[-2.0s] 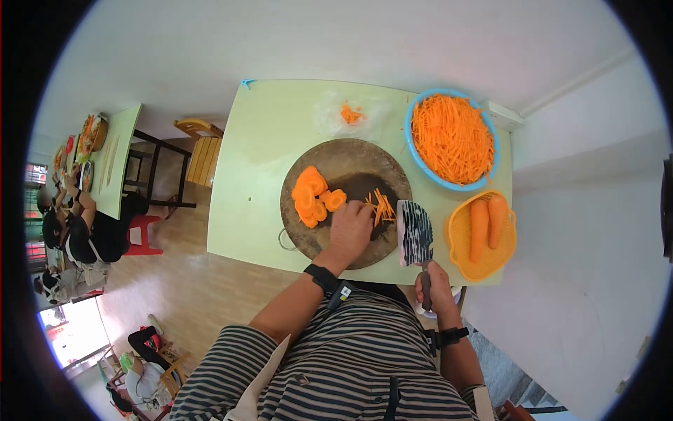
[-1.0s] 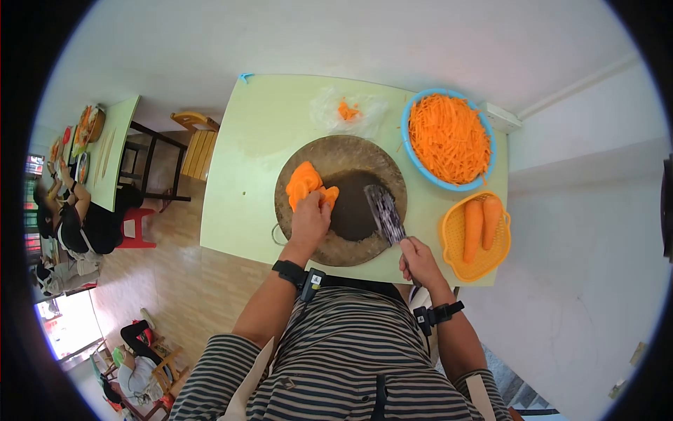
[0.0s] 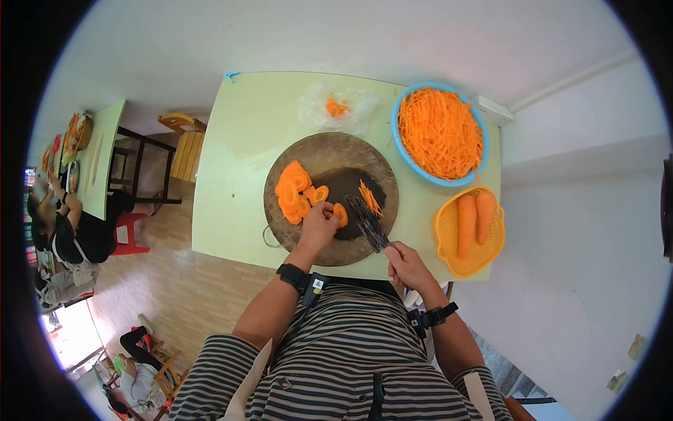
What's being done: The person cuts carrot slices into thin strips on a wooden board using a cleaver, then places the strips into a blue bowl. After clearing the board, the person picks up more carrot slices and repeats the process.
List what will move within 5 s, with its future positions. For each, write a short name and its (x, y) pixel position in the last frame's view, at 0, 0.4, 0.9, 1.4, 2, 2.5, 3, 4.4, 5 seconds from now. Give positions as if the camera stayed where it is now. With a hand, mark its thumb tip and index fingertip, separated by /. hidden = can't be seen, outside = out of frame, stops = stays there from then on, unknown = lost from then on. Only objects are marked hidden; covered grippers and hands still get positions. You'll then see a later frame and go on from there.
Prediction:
cleaver with patterned blade: (367, 223) (379, 212) (380, 218) (366, 231) (365, 232) (361, 226) (361, 227) (366, 220) (364, 230)
left hand: (336, 216)/(334, 211) (343, 213)/(341, 206) (347, 217)/(340, 209) (348, 225)/(347, 216) stops
right hand: (389, 248)/(384, 255) (396, 242)/(391, 248) (397, 246)/(391, 250) (381, 264)/(385, 252) (378, 267)/(386, 254) (374, 260)/(382, 248) (377, 259)/(384, 249) (377, 248)/(381, 238) (378, 264)/(384, 253)

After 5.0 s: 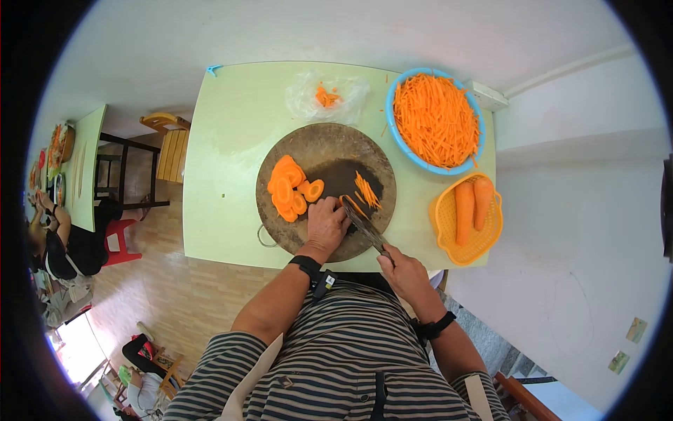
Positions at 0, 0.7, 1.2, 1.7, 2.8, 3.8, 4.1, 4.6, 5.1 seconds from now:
right hand: (380, 258)/(385, 247) (379, 257)/(384, 245) (379, 256)/(384, 244) (377, 240)/(380, 231) (374, 248)/(380, 238) (381, 246)/(382, 236) (376, 250)/(380, 241) (378, 250)/(380, 240) (379, 240)/(380, 230)

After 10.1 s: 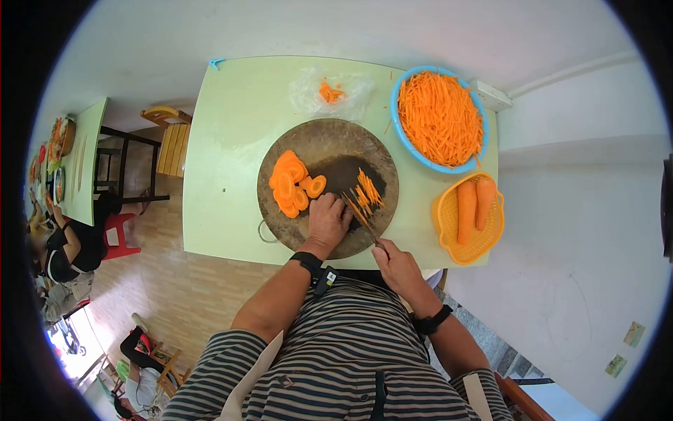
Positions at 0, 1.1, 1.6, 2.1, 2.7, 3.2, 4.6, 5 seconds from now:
cleaver with patterned blade: (362, 219) (364, 219) (363, 212) (360, 208) (361, 217) (362, 222) (355, 207) (360, 221)

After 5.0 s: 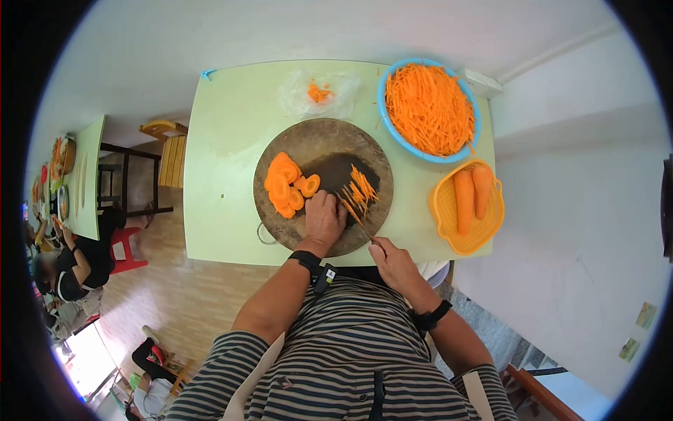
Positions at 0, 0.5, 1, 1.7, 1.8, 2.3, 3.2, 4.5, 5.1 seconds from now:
cleaver with patterned blade: (355, 217) (356, 213) (352, 203) (351, 201) (354, 204) (351, 212) (349, 201) (361, 205) (371, 204)
left hand: (339, 207)/(335, 203) (341, 206)/(337, 203) (340, 206)/(336, 203) (340, 206)/(336, 202) (340, 206)/(336, 202) (340, 207)/(337, 202) (339, 208)/(337, 203) (338, 207)/(336, 202) (332, 190)/(337, 190)
right hand: (373, 248)/(375, 239) (372, 239)/(373, 233) (365, 232)/(366, 228) (364, 232)/(365, 229) (370, 232)/(370, 231) (364, 238)/(367, 234) (363, 232)/(362, 233) (376, 234)/(371, 238) (398, 230)/(381, 244)

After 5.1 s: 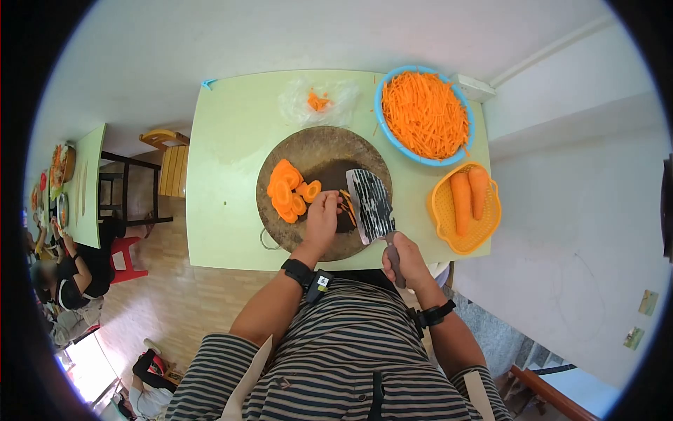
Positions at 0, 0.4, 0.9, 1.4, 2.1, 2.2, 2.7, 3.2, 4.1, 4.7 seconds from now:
cleaver with patterned blade: (371, 207) (373, 211) (375, 210) (393, 196) (382, 214) (383, 217) (393, 190) (382, 196) (384, 199) (370, 213)
left hand: (333, 195)/(338, 194) (334, 185)/(360, 191) (335, 184)/(359, 189) (338, 180)/(352, 188) (340, 181)/(356, 185) (343, 184)/(357, 188) (348, 200)/(349, 183) (355, 217)/(345, 188) (374, 207)/(345, 180) (373, 209)/(355, 181)
right hand: (398, 231)/(382, 246) (405, 230)/(381, 242) (406, 229)/(383, 241) (412, 225)/(397, 231) (412, 235)/(394, 245) (413, 237)/(394, 247) (407, 225)/(403, 224) (394, 226)/(395, 218) (403, 221)/(397, 233) (382, 236)/(377, 253)

